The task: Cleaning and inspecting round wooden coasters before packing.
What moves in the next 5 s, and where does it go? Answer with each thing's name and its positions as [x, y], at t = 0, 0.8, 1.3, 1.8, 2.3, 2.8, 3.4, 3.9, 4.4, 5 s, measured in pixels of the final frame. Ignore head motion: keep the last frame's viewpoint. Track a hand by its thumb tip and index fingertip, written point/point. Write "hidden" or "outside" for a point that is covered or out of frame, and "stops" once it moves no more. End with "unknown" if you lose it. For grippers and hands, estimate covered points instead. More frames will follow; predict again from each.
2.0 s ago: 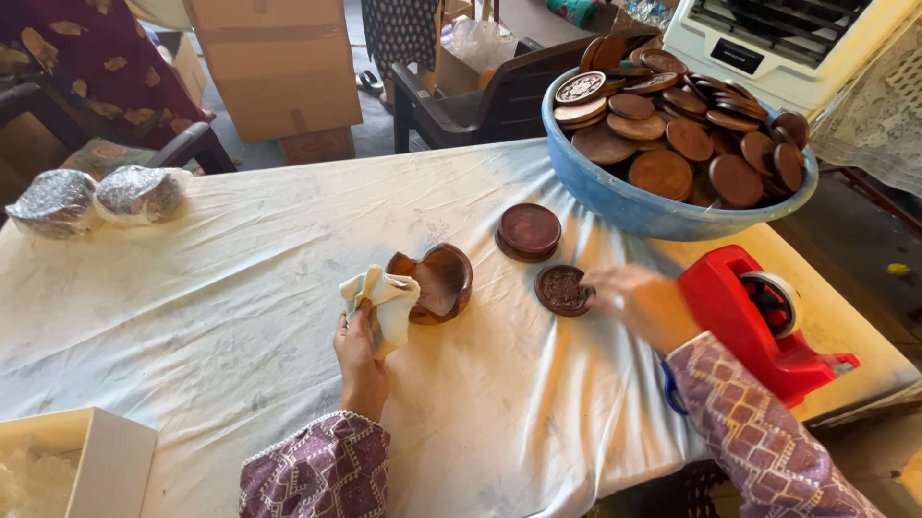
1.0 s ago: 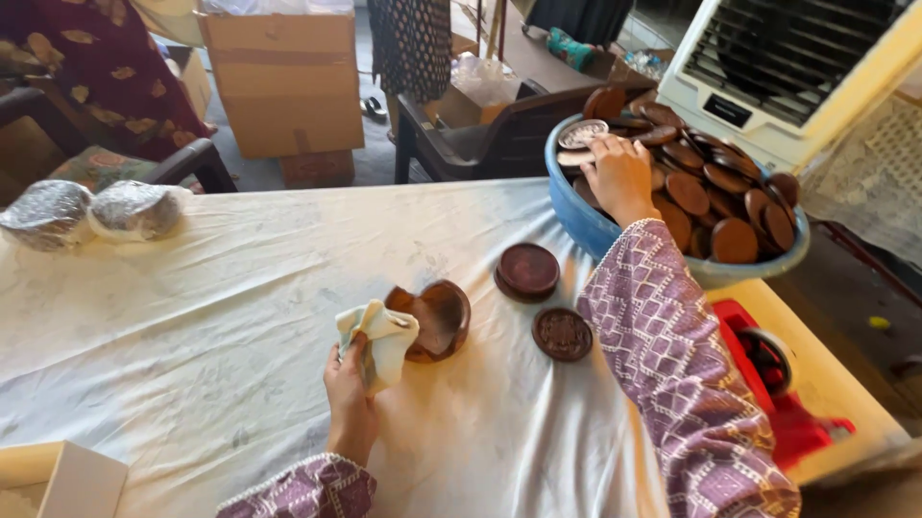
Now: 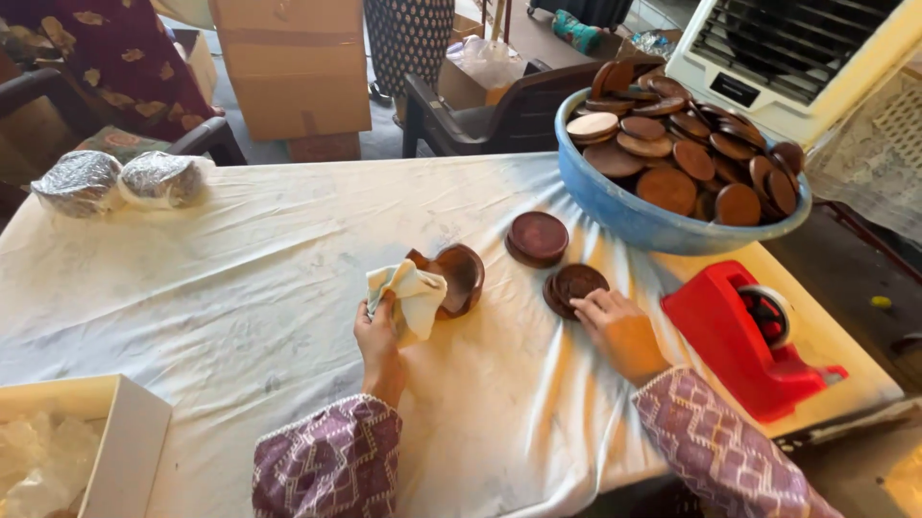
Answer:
cream wiping cloth: [409, 294] [408, 291] [406, 288] [429, 297] [581, 237] [626, 239] [593, 253] [562, 261] [617, 257] [530, 280]
small reddish wooden coaster: [736, 204] [742, 201] [585, 277] [597, 292] [597, 292] [586, 285] [452, 284] [537, 296] [590, 283] [603, 286]
left hand: [388, 292]/[388, 287] [389, 289]/[388, 284] [386, 286]/[386, 282] [408, 290]/[402, 285] [531, 318]/[510, 271] [589, 313]/[551, 246] [467, 300]/[419, 251] [537, 330]/[498, 263] [520, 311]/[505, 277] [595, 172]/[587, 171]
right hand: [586, 305]/[580, 293] [663, 193]/[699, 165] [587, 290]/[593, 269] [530, 280]/[520, 256] [588, 249]/[607, 230] [633, 240]/[656, 232] [596, 252]/[616, 240] [549, 273]/[557, 250] [595, 267]/[631, 249] [482, 322]/[489, 306]

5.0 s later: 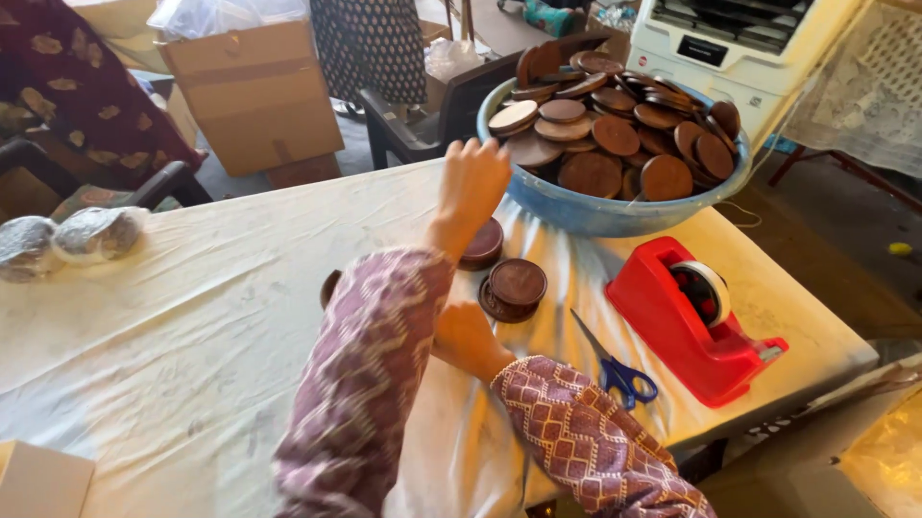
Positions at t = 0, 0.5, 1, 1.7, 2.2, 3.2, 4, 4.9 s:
cream wiping cloth: [458, 288] [377, 321] [415, 303] [351, 309] [370, 309] [354, 298] [356, 334] [350, 312]
large brown wooden coaster: hidden hidden [426, 214] [336, 316] [358, 327] hidden [368, 336] hidden
left hand: [506, 168]/[500, 169] [528, 156]/[531, 161] [402, 214]/[415, 208] [308, 306]/[345, 278] [318, 297]/[360, 263] [312, 308]/[369, 280] [339, 308]/[384, 279] [296, 303]/[364, 282]
right hand: [416, 337]/[421, 320] [440, 316]/[440, 294] [416, 318]/[423, 283] [335, 354]/[333, 295] [348, 341]/[356, 282] [335, 384]/[315, 329] [343, 356]/[352, 282] [330, 393]/[321, 320]

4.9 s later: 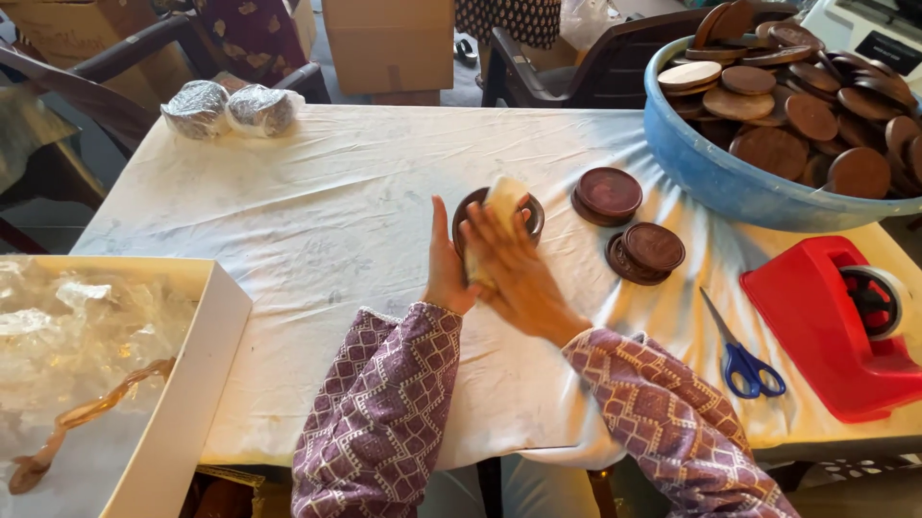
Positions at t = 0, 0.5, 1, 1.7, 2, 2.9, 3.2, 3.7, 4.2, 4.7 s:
cream wiping cloth: [498, 216] [496, 218] [500, 216] [527, 258] [560, 211] [480, 225] [512, 220] [511, 228] [531, 226] [559, 206]
large brown wooden coaster: hidden hidden hidden [492, 229] [521, 237] hidden hidden [495, 235] [488, 224] [502, 224]
left hand: [435, 204]/[497, 200] [462, 221]/[504, 203] [457, 213]/[497, 205] [517, 233]/[460, 177] [508, 228]/[522, 217] [427, 209]/[490, 203] [470, 215]/[520, 205] [473, 230]/[501, 189] [537, 262]/[505, 193] [487, 218]/[502, 204]
right hand: [465, 285]/[469, 218] [466, 289]/[472, 223] [467, 286]/[475, 218] [539, 213]/[508, 211] [548, 211]/[542, 199] [483, 260]/[494, 200] [504, 243]/[518, 184] [525, 232]/[516, 191] [524, 218]/[508, 216] [544, 209]/[556, 187]

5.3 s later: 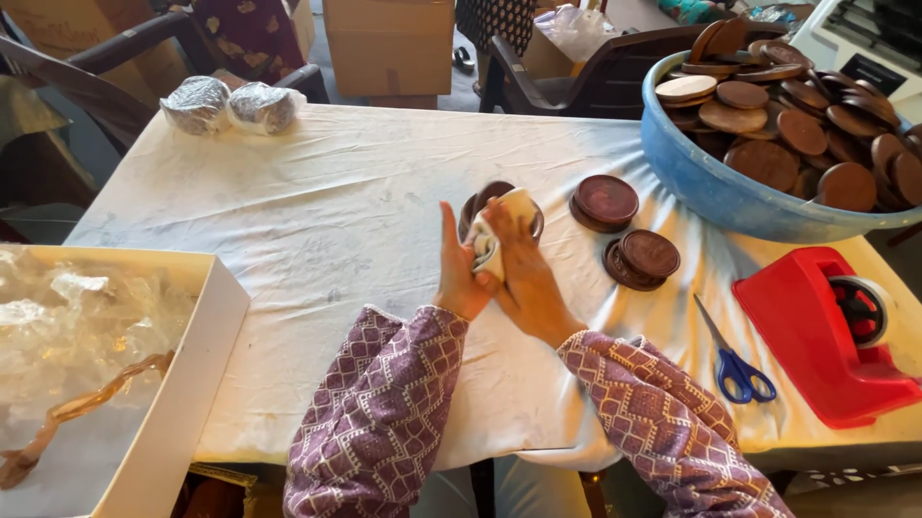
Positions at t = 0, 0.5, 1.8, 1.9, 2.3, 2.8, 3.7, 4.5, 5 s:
cream wiping cloth: [500, 227] [526, 223] [586, 220] [585, 220] [579, 222] [554, 230] hidden [607, 215] [594, 212]
large brown wooden coaster: [505, 230] [504, 234] [495, 223] [489, 224] [489, 227] [492, 225] [487, 223] [598, 176] [590, 192]
left hand: [442, 206]/[507, 201] [522, 236]/[518, 197] [509, 255]/[464, 203] [507, 255]/[460, 201] [505, 259]/[461, 200] [512, 254]/[461, 210] [498, 257]/[463, 207] [479, 231]/[438, 196] [473, 220]/[452, 200]
right hand: [479, 272]/[494, 207] [523, 230]/[536, 202] [602, 202]/[598, 197] [597, 202]/[593, 198] [590, 203]/[584, 204] [551, 226]/[555, 197] [513, 253]/[498, 226] [594, 206]/[599, 190] [600, 211]/[593, 201]

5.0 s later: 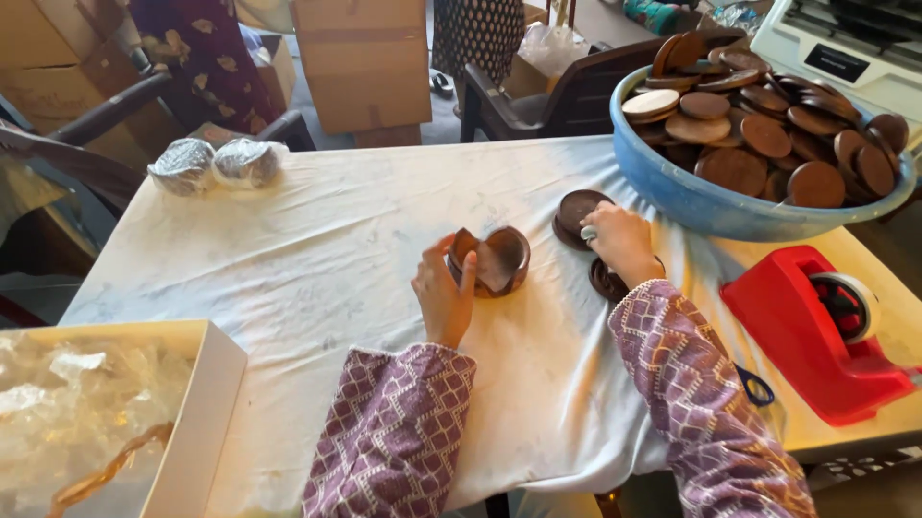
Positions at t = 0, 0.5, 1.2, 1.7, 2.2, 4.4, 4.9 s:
cream wiping cloth: [589, 232] [654, 147] hidden hidden hidden hidden hidden
large brown wooden coaster: [583, 211] [613, 191] stops
large brown wooden coaster: hidden [700, 14] [700, 14] outside [701, 19] [568, 279] [568, 279]
round rimmed wooden coaster: hidden [765, 2] [765, 2] [765, 2] [765, 2] [726, 41] [738, 8]
left hand: [471, 255]/[449, 236] [470, 251]/[453, 238] [664, 11]/outside outside [677, 30]/outside [724, 67]/[715, 51] [721, 16]/[710, 18]
right hand: [595, 229]/[588, 221] [642, 165]/[631, 145] unknown

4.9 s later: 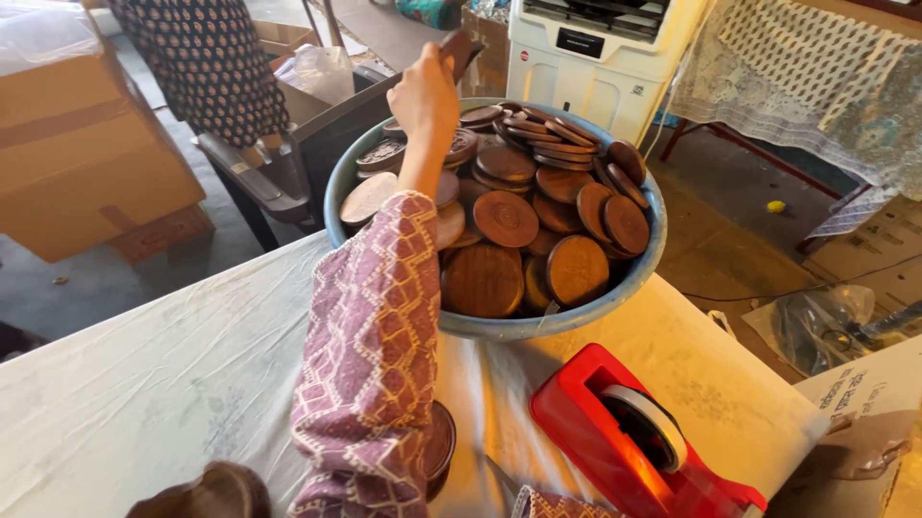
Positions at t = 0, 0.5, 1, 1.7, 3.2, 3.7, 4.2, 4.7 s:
round rimmed wooden coaster: [455, 56] [317, 155] outside outside outside outside outside outside
left hand: [447, 60]/[438, 62] [291, 140]/[310, 143] outside outside outside/[187, 497] outside/[194, 497] outside outside

